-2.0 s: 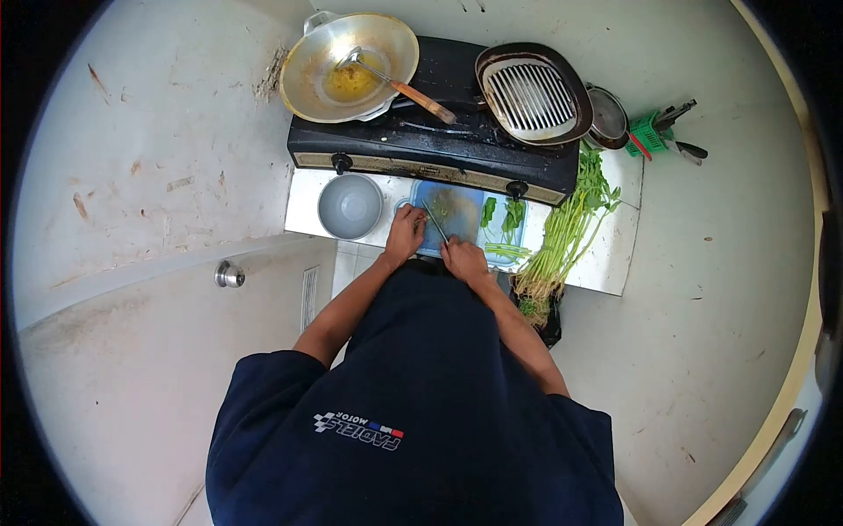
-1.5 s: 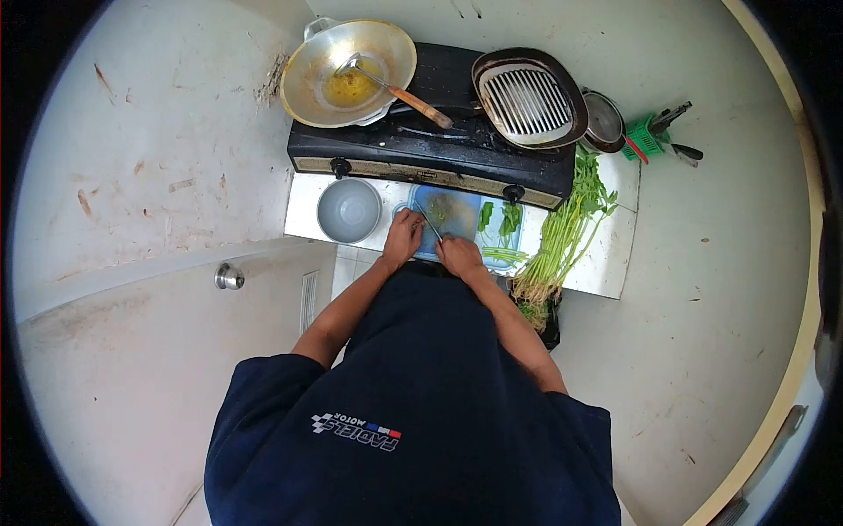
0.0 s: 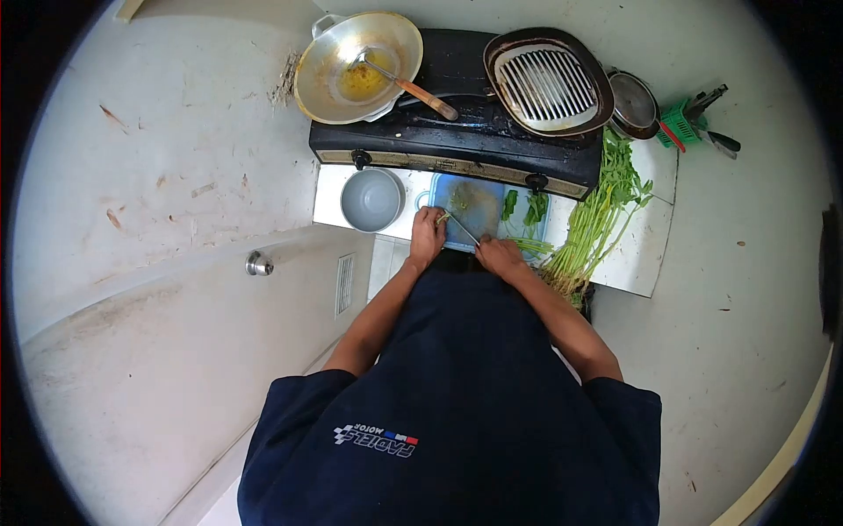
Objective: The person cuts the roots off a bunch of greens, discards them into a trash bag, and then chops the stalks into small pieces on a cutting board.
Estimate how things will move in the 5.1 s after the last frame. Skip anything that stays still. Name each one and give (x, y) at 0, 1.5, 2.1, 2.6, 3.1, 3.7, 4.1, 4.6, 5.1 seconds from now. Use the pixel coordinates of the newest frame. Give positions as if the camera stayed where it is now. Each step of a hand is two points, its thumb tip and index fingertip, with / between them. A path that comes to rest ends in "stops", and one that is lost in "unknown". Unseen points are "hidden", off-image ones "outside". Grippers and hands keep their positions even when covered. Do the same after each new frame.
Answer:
kitchen knife: (466, 231) (468, 210) (472, 224) (464, 228) (460, 225) (462, 227) (457, 225) stops
right hand: (478, 248)/(487, 246) (472, 226)/(483, 228) (474, 241)/(488, 241) (468, 241)/(481, 239) (464, 239)/(477, 239) (467, 243)/(478, 242) (462, 238)/(473, 238) stops

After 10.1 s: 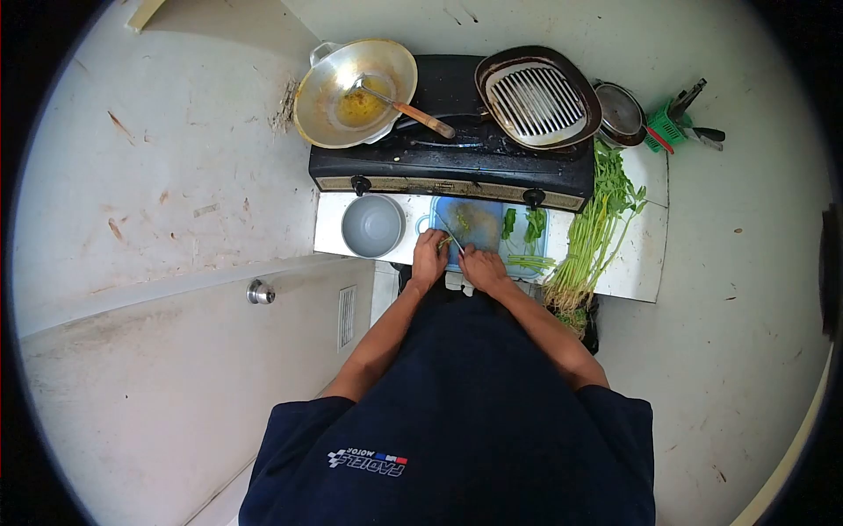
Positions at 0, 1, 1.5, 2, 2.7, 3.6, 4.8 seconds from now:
kitchen knife: (456, 241) (459, 248) (465, 256) (475, 250) (475, 244) (476, 243) (465, 249)
left hand: (446, 244)/(446, 238) (445, 243)/(445, 238) (446, 243)/(446, 239) (445, 247)/(456, 227) (441, 252)/(463, 230) (443, 250)/(457, 224) (448, 242)/(447, 238)
right hand: (462, 256)/(472, 256) (467, 266)/(477, 263) (473, 271)/(482, 272) (481, 267)/(493, 262) (483, 265)/(494, 255) (485, 263)/(496, 252) (471, 267)/(482, 262)

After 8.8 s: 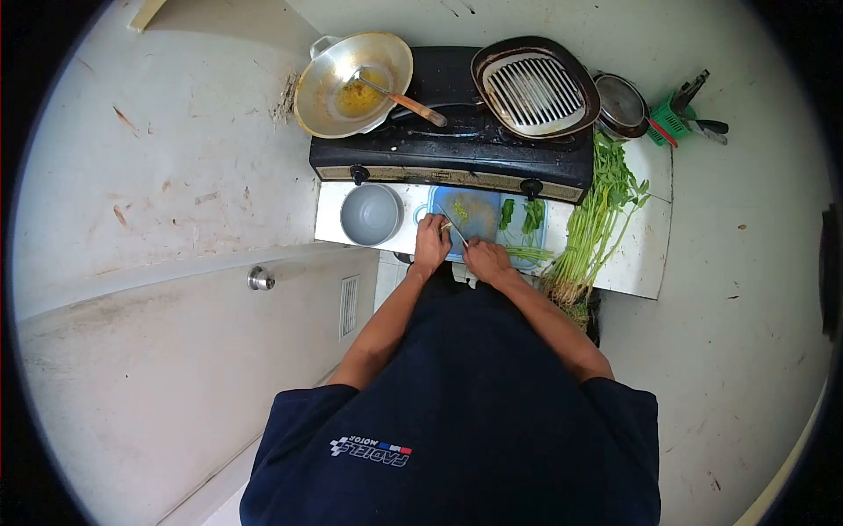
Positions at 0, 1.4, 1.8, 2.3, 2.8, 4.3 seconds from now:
right hand: (469, 250)/(476, 249) (471, 253)/(479, 252) (467, 253)/(477, 251) (469, 254)/(477, 256) (466, 252)/(475, 253) (449, 242)/(463, 247)

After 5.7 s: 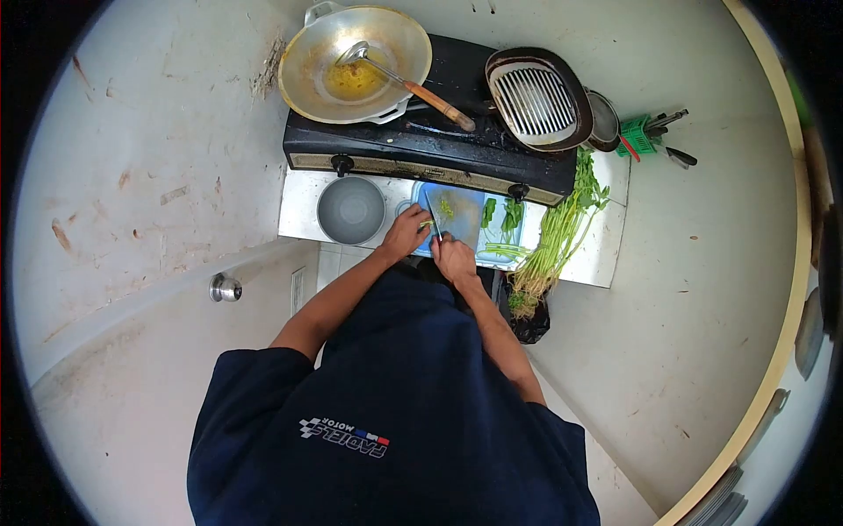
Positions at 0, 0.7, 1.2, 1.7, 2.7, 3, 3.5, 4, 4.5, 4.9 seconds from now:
right hand: (434, 241)/(445, 244) (435, 245)/(446, 251) (437, 240)/(447, 247) (431, 241)/(443, 245) (434, 245)/(443, 252) (431, 240)/(442, 246) (434, 245)/(445, 250) (432, 240)/(443, 246) (433, 246)/(440, 252) (434, 254)/(445, 261)

